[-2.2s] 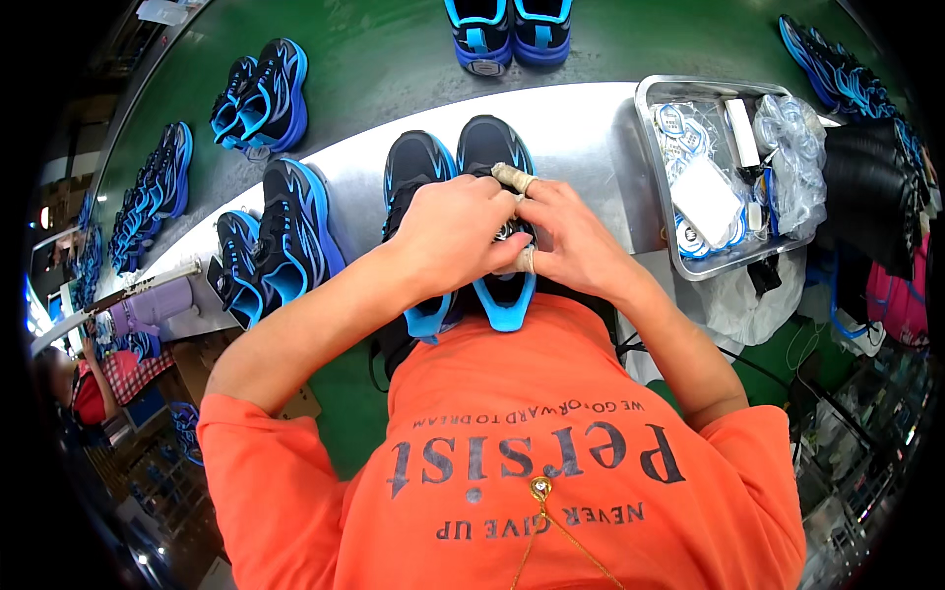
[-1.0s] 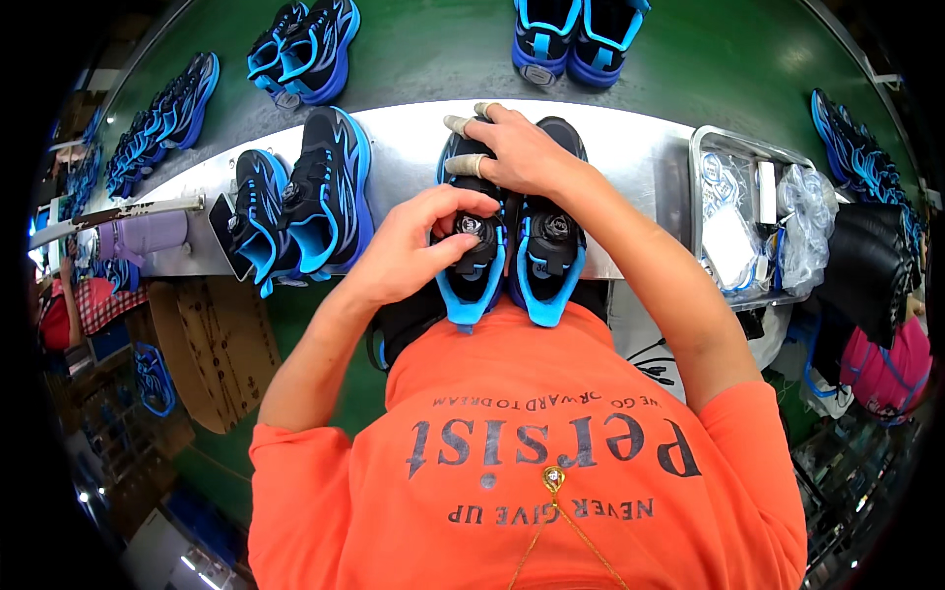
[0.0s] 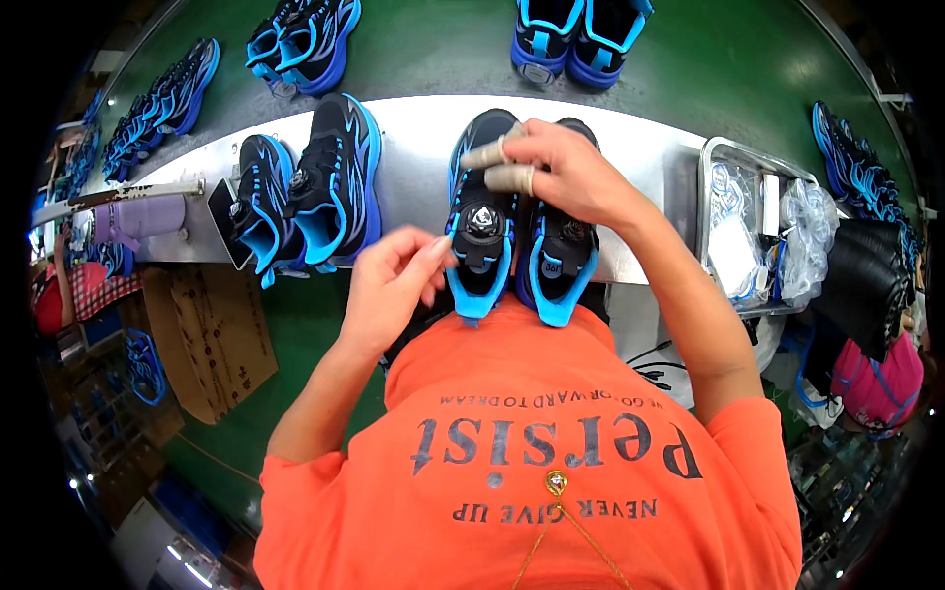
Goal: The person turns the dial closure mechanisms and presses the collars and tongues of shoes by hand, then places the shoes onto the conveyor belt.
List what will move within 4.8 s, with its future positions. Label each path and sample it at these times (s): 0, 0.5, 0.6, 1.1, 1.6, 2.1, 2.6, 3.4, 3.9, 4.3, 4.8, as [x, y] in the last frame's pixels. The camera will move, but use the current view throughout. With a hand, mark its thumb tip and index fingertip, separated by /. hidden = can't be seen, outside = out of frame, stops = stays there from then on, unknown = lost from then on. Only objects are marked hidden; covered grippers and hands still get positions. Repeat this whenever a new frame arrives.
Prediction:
black and blue sneaker: [481, 215] [472, 221] [473, 220] [474, 199] [338, 1] [320, 17] stops
black and blue sneaker: [561, 229] [561, 229] [561, 229] [557, 211] [442, 28] outside stops
black and blue sneaker: [543, 34] [543, 34] [543, 34] [543, 34] [522, 14] [489, 174] [484, 215] [482, 207] [483, 215] stops
black and blue sneaker: [607, 37] [607, 37] [607, 37] [607, 37] [588, 12] [566, 159] [560, 226] stops
left hand: [450, 251]/[460, 250] [473, 260]/[494, 259] [474, 261]/[496, 258] [530, 314]/[535, 281] [410, 26]/[397, 57] [485, 184]/[460, 124] [474, 229]/[492, 189] [477, 267]/[505, 240] [494, 236]/[497, 220] [498, 243]/[506, 221] [499, 245]/[509, 224]
right hand: [495, 185]/[472, 155] [488, 243]/[470, 213] [491, 247]/[464, 218] [512, 124]/[517, 91] [517, 51]/[533, 27] [520, 265]/[526, 230] [560, 224]/[555, 185] [562, 283]/[542, 247] [573, 255]/[548, 230] [565, 242]/[557, 207] [565, 252]/[561, 219]

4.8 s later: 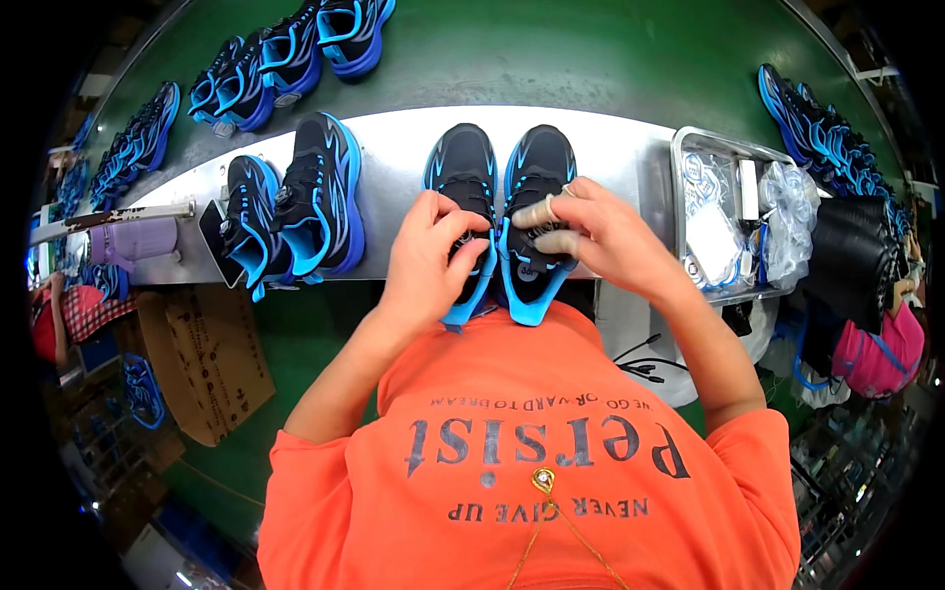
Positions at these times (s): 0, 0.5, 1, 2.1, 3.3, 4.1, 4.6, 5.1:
left hand: [476, 247]/[484, 226] [467, 240]/[476, 210] [532, 293]/[537, 289] [546, 267]/[554, 274] [485, 246]/[480, 214] [462, 255]/[476, 205] [464, 253]/[462, 196] [466, 259]/[447, 221]
right hand: [539, 250]/[533, 218] [536, 252]/[535, 221] [539, 245]/[532, 216] [540, 254]/[527, 217] [522, 190]/[517, 152] [431, 173]/[426, 142] [434, 170]/[427, 142] [430, 174]/[419, 145]

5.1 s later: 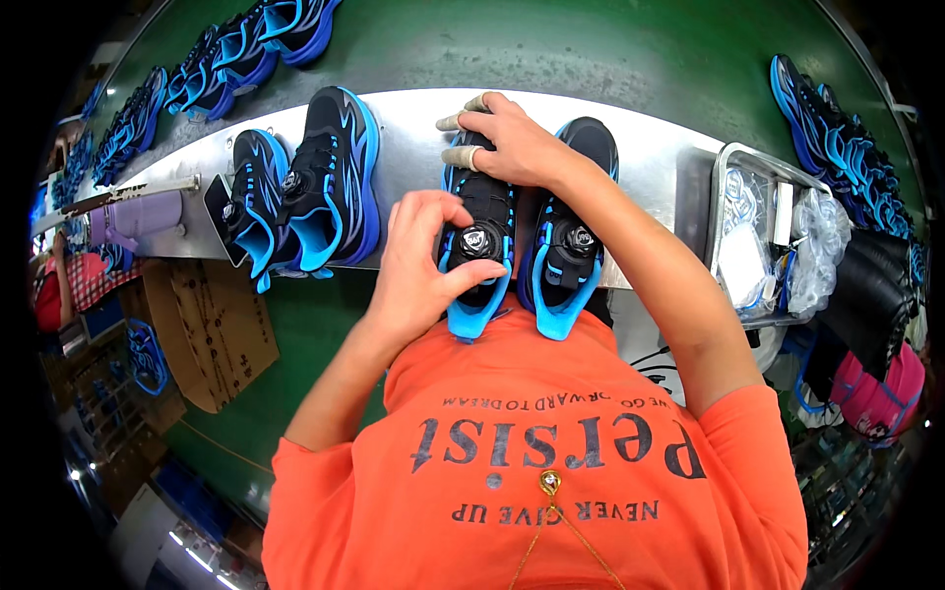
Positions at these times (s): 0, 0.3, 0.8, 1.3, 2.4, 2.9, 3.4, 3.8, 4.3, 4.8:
black and blue sneaker: [478, 232] [474, 236] [476, 219] [487, 216] [488, 209] [489, 209] [485, 198] [459, 44] outside outside
black and blue sneaker: [570, 233] [570, 233] [570, 233] [570, 233] [570, 233] [570, 233] [570, 226] [537, 50] outside outside
black and blue sneaker: [258, 204] [258, 204] [258, 204] [258, 204] [258, 204] [258, 204] [258, 204] [258, 204] [259, 211] [386, 200]
black and blue sneaker: [332, 180] [332, 180] [332, 180] [332, 180] [332, 180] [332, 180] [332, 180] [332, 180] [332, 180] [455, 185]
left hand: [489, 264]/[471, 221] [475, 271]/[486, 239] [445, 270]/[470, 275] [462, 257]/[476, 263] [463, 252]/[487, 251] [460, 237]/[483, 238] [552, 327]/[545, 271] [507, 96]/[495, 53] [231, 196]/[222, 162] [377, 233]/[353, 183]
right hand: [454, 159]/[443, 126] [449, 161]/[437, 127] [482, 258]/[447, 218] [479, 257]/[467, 235] [498, 251]/[485, 205] [486, 246]/[481, 194] [607, 215]/[605, 180] [633, 213]/[626, 197] [480, 225]/[464, 188] [494, 258]/[482, 220]

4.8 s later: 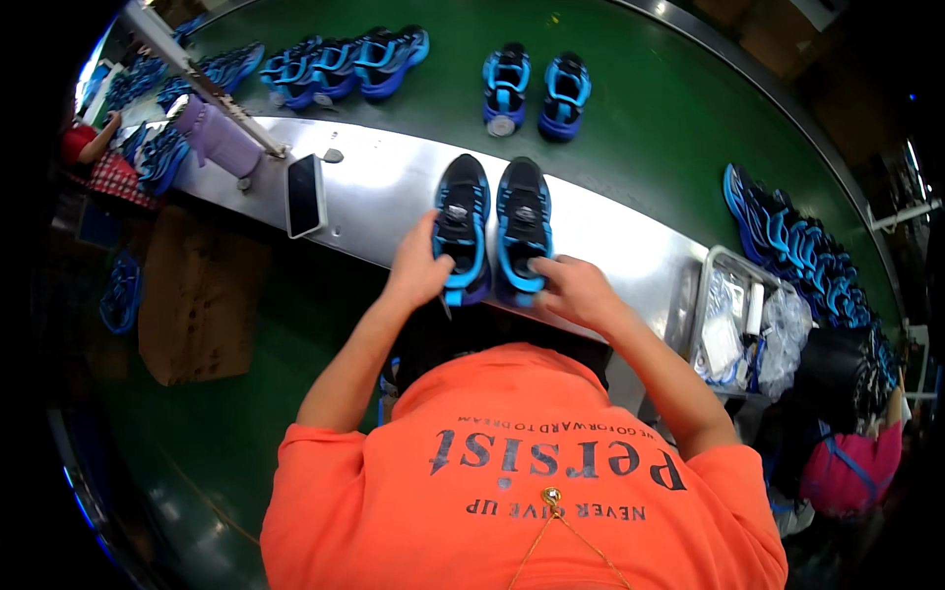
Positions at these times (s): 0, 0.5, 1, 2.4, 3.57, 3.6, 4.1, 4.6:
black and blue sneaker: [461, 229] [548, 237] [619, 115] [587, 102] stops
black and blue sneaker: [523, 230] [605, 248] [664, 131] [637, 120] stops
black and blue sneaker: [746, 214] [746, 214] [746, 214] [750, 182] [591, 248] [589, 249] [605, 259] [603, 263]
black and blue sneaker: [774, 235] [774, 235] [774, 235] [780, 200] [648, 277] [647, 278] [657, 282] [660, 289]
left hand: [439, 255]/[434, 209] [531, 250]/[532, 222] [623, 118]/[599, 102] [584, 269]/[592, 264] [573, 296]/[597, 266] [570, 300]/[596, 272] [562, 298]/[594, 280] [579, 253]/[583, 242]
right hand: [531, 299]/[529, 268] [595, 317]/[601, 290] [648, 178]/[653, 141] [752, 200]/[761, 198] [629, 315]/[626, 281] [629, 320]/[624, 285] [634, 332]/[627, 303] [641, 275]/[633, 253]

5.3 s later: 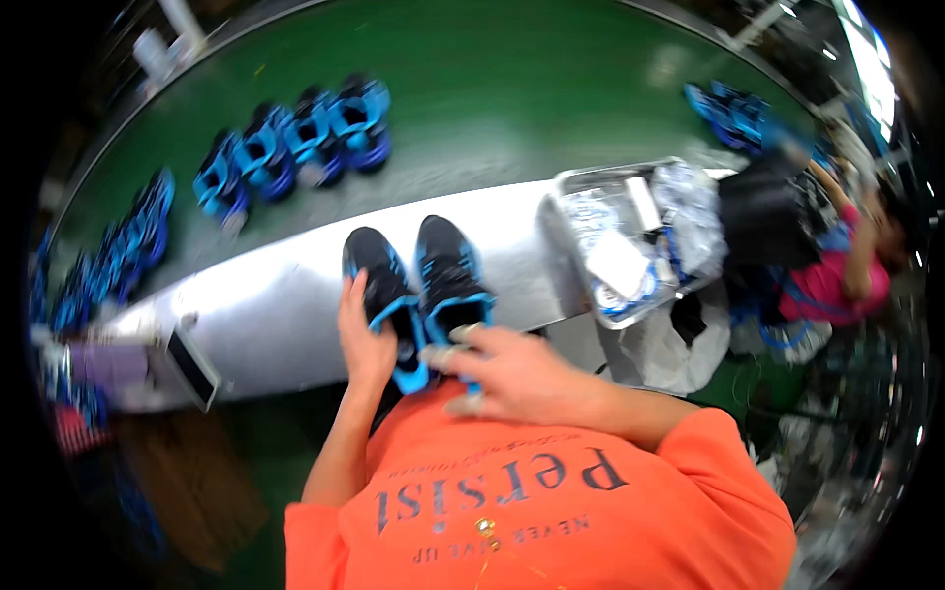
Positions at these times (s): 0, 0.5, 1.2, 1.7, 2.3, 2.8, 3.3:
black and blue sneaker: [384, 305] [507, 239] [693, 104] [687, 104] hidden hidden hidden
black and blue sneaker: [453, 295] [579, 213] [723, 109] [718, 113] hidden hidden hidden
smartphone: [193, 367] [193, 367] [193, 367] [193, 367] [193, 367] [207, 346] [290, 330]
left hand: [382, 316]/[365, 271] [370, 268]/[364, 242] [420, 290]/[424, 283] [488, 298]/[477, 257] [295, 311]/[274, 296] [234, 337]/[203, 353] [325, 343]/[284, 328]
right hand: [455, 401]/[436, 353] [500, 252]/[503, 242] [709, 93]/[713, 80] [517, 282]/[484, 269] [465, 332]/[438, 312] [466, 343]/[450, 326] [433, 320]/[422, 301]

